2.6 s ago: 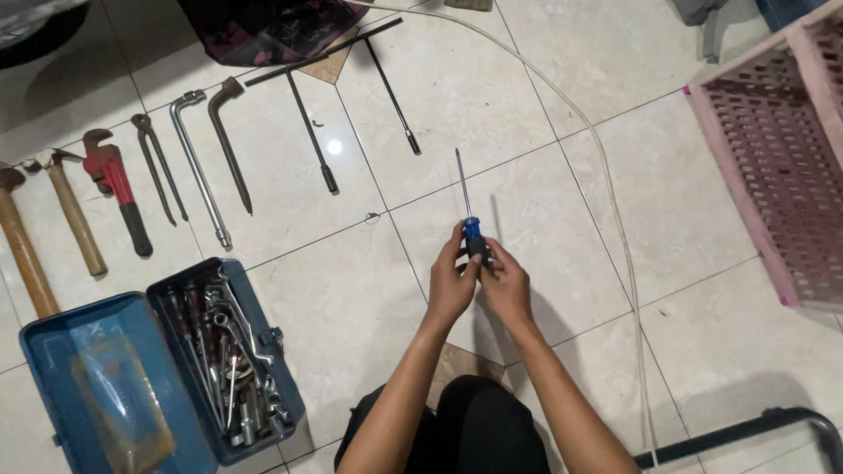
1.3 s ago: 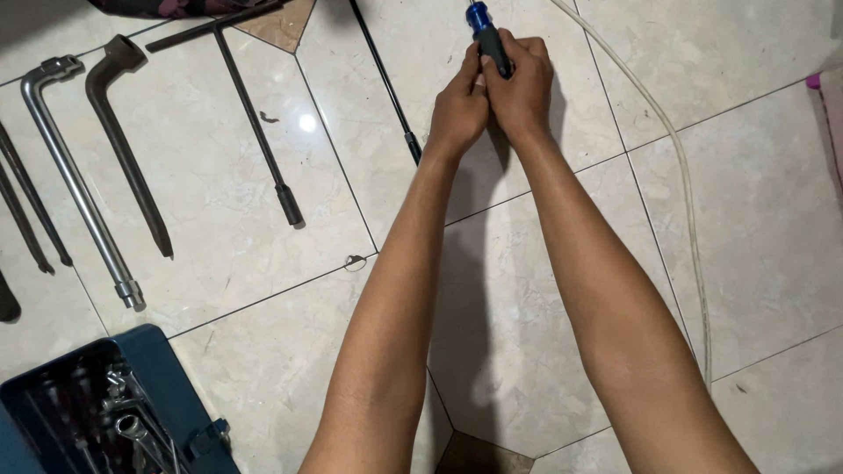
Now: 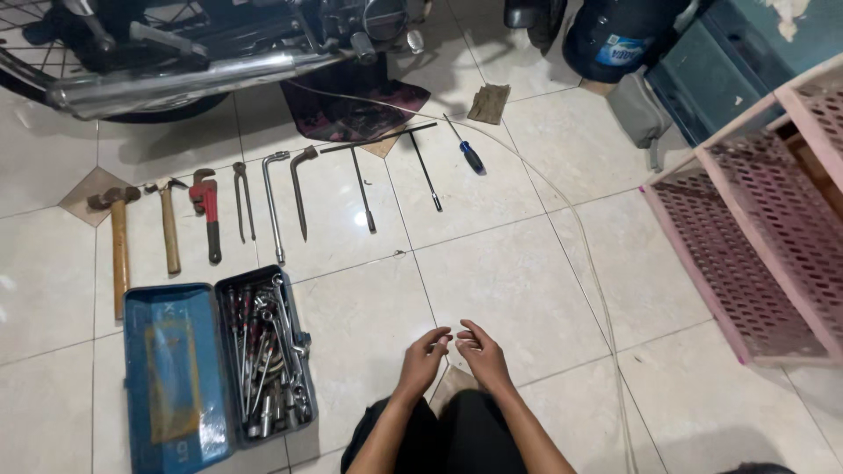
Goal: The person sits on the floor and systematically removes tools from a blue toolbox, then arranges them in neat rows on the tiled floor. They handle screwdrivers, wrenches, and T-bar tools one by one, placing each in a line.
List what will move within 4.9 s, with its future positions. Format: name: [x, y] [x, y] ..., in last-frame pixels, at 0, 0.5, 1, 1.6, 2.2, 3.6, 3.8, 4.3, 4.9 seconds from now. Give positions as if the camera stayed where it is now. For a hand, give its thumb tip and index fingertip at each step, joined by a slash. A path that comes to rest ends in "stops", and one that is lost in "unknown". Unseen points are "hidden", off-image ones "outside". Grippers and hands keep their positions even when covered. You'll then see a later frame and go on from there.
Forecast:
dark red and black screwdriver: hidden hidden hidden hidden [229, 409] [383, 419] [380, 416] [412, 402] [464, 247]
left hand: [446, 339]/[448, 330] [399, 458]/[411, 445] [347, 454]/[355, 440] [238, 419]/[222, 413] [213, 429]/[217, 424] [381, 443]/[389, 434] [380, 436]/[388, 428] [413, 423]/[418, 403] [452, 247]/[450, 234]
right hand: [459, 342]/[462, 323] [446, 465]/[438, 444] outside/[369, 456] [254, 415]/[255, 400] [257, 399]/[257, 356] outside outside/[401, 470] outside/[432, 446] [468, 274]/[474, 260]

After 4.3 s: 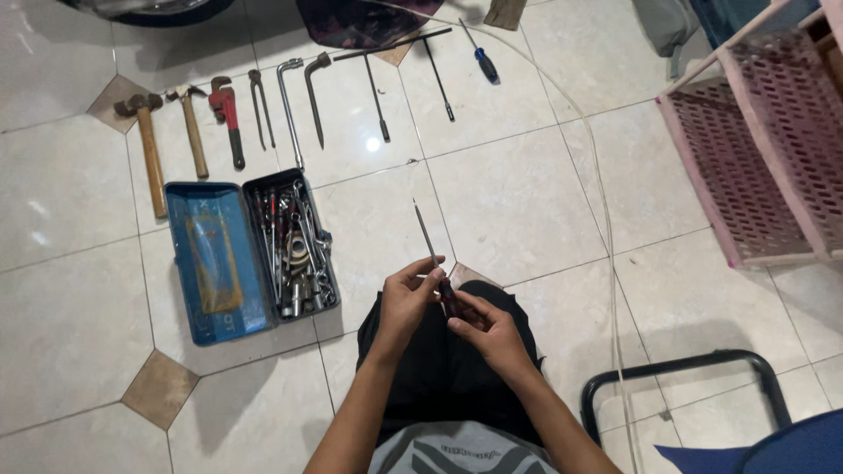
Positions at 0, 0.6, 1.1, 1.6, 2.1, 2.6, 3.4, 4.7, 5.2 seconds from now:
blue and black handled screwdriver: [478, 53] [478, 53] [467, 75] [473, 88] [475, 91] [467, 82] stops
dark red and black screwdriver: [435, 263] [479, 144] [486, 89] [482, 91] [483, 91] [477, 79] stops
brown folded rag: [504, 12] [504, 12] [504, 12] [504, 12] [504, 12] [504, 12] [505, 29] [600, 90] [600, 61]
left hand: [439, 270]/[441, 259] [470, 138]/[468, 126] [482, 96]/[476, 76] [485, 110]/[480, 85] [485, 116]/[473, 86] [471, 119]/[464, 88] [471, 112]/[461, 85] [606, 57]/[593, 36] [533, 133]/[529, 127]
right hand: [452, 323]/[453, 293] [483, 167]/[489, 155] [491, 102]/[495, 92] [487, 101]/[493, 92] [491, 103]/[496, 93] [495, 86]/[498, 82] [511, 26]/[513, 25] [626, 98]/[621, 99] [578, 159]/[577, 159]

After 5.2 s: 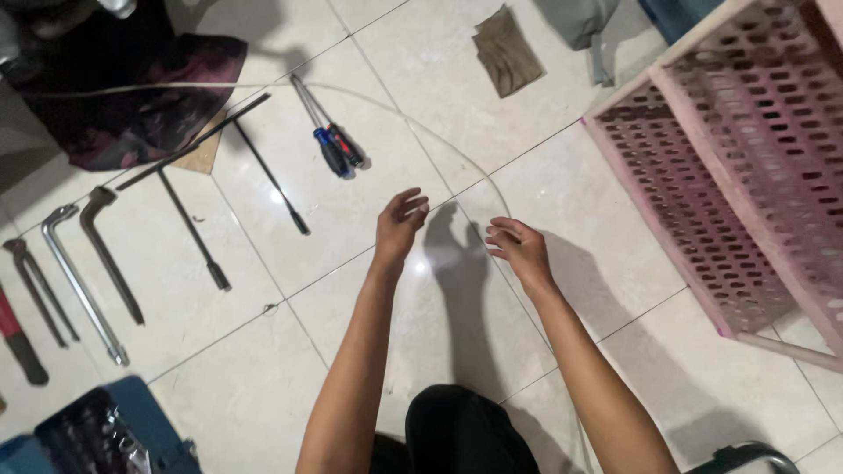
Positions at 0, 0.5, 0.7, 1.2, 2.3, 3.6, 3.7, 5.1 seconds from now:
long white cable: [502, 201] [502, 214] [491, 218] [453, 187] [451, 186] stops
thick dark T-handle socket wrench: [191, 225] [191, 225] [191, 225] [191, 225] [191, 225] [191, 225] [191, 225] [163, 259]
thin black T-handle socket wrench: [270, 175] [270, 175] [270, 175] [270, 175] [270, 175] [270, 175] [270, 175] [251, 188]
left hand: [423, 208]/[418, 192] [404, 239]/[390, 215] [398, 182]/[383, 157] [380, 87]/[363, 47] [378, 62]/[349, 22] [358, 258]/[350, 238] [298, 299]/[293, 288] [211, 296]/[203, 307]
right hand: [494, 233]/[494, 223] [501, 243]/[506, 228] [496, 247]/[497, 234] [470, 242]/[465, 223] [453, 236]/[456, 202] [459, 221]/[457, 212] [419, 238]/[419, 232] [276, 235]/[294, 239]

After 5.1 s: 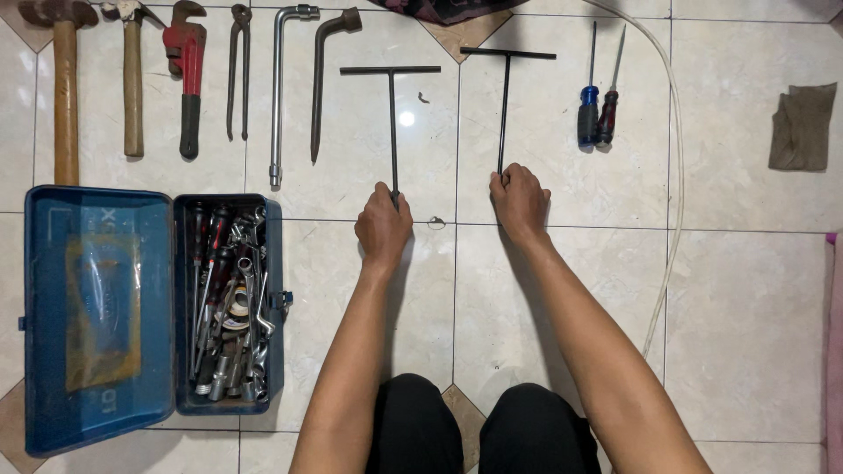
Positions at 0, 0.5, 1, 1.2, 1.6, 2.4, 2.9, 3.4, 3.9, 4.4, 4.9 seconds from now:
blue and black handled screwdriver: [590, 92] [590, 92] [590, 92] [590, 92] [590, 92] [590, 92] [590, 92] [590, 92] [590, 92] [583, 110] [550, 221]
dark red and black screwdriver: [613, 91] [613, 91] [613, 91] [613, 91] [613, 91] [613, 91] [613, 91] [613, 91] [613, 91] [608, 110] [564, 219]
thin black T-handle socket wrench: [504, 121] [464, 105] [412, 112] [413, 104] [415, 108] [421, 109] [426, 110] [432, 120] stops
left hand: [402, 196]/[390, 202] [399, 191]/[387, 197] [396, 192]/[385, 188] [397, 192]/[385, 188] [398, 190]/[388, 188] [401, 193]/[390, 189] [398, 195]/[376, 183] [457, 349]/[456, 340] [551, 223]/[540, 211] [583, 145]/[565, 142] [535, 257]/[522, 240]
right hand: [493, 176]/[505, 189] [454, 164]/[468, 177] [409, 161]/[423, 172] [411, 161]/[423, 171] [412, 168]/[425, 175] [412, 175]/[424, 182] [415, 191]/[434, 185] [531, 360]/[525, 355] [605, 205]/[609, 199] [583, 147]/[590, 144] [541, 254]/[547, 241]

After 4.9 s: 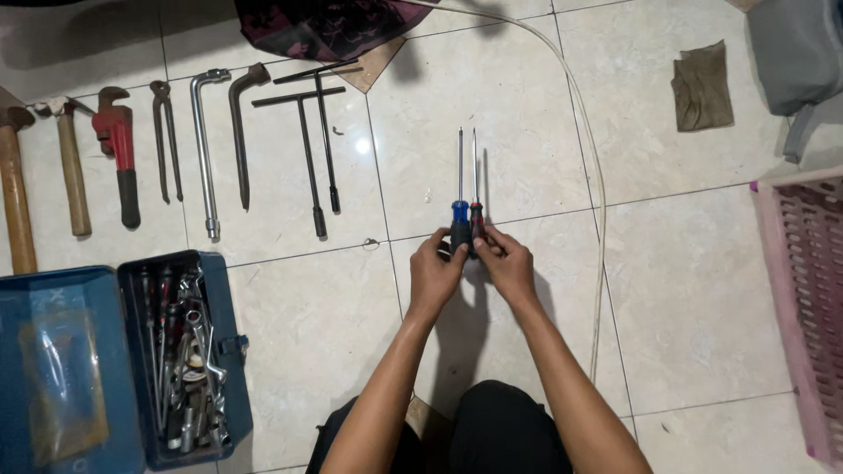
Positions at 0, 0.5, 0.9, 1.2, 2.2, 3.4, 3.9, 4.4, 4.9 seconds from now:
blue and black handled screwdriver: [460, 208] [422, 177] [403, 124] [403, 119] [402, 123] [395, 70] stops
dark red and black screwdriver: [477, 204] [439, 173] [415, 116] [416, 114] [422, 116] [412, 65] stops
left hand: [463, 245]/[452, 232] [433, 213]/[420, 205] [415, 155]/[404, 155] [413, 149]/[399, 146] [409, 153]/[398, 151] [426, 339]/[418, 323] [473, 387]/[469, 363] [427, 437]/[426, 411] [231, 446]/[232, 426]
right hand: [478, 242]/[485, 229] [445, 207]/[453, 195] [421, 147]/[427, 147] [419, 145]/[426, 146] [422, 150]/[429, 151] [428, 311]/[428, 290] [466, 370]/[459, 340] [430, 406]/[420, 377] [284, 450]/[279, 420]

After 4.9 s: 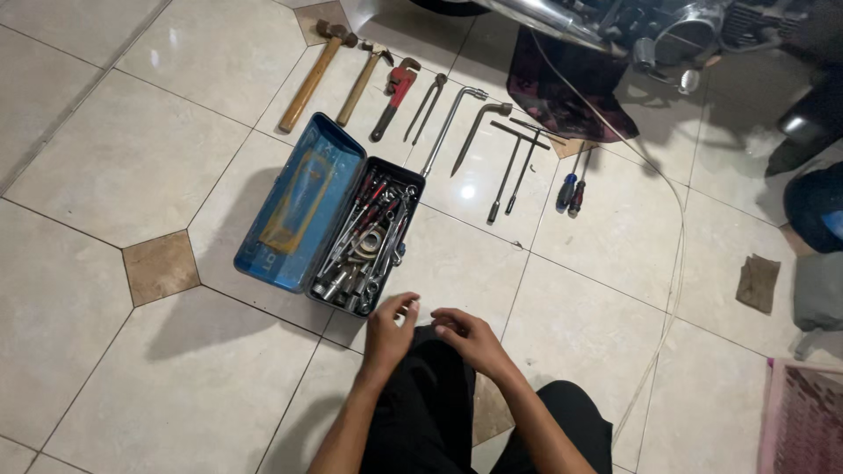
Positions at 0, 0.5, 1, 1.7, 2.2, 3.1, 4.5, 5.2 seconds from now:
long dark red and black screwdriver: hidden hidden hidden [477, 285] [612, 345] [608, 314] [588, 301] [606, 225]
left hand: [416, 304]/[416, 295] [353, 222]/[357, 206] [361, 219]/[359, 210] [422, 268]/[416, 258] [526, 301]/[526, 291] [610, 303]/[615, 300] [586, 332]/[584, 303] [593, 224]/[596, 213]
right hand: [439, 329]/[435, 313] [373, 206]/[370, 192] [385, 213]/[372, 193] [501, 306]/[504, 285] [672, 384]/[671, 357] [607, 376]/[573, 363] [582, 357]/[580, 340] [594, 248]/[595, 251]

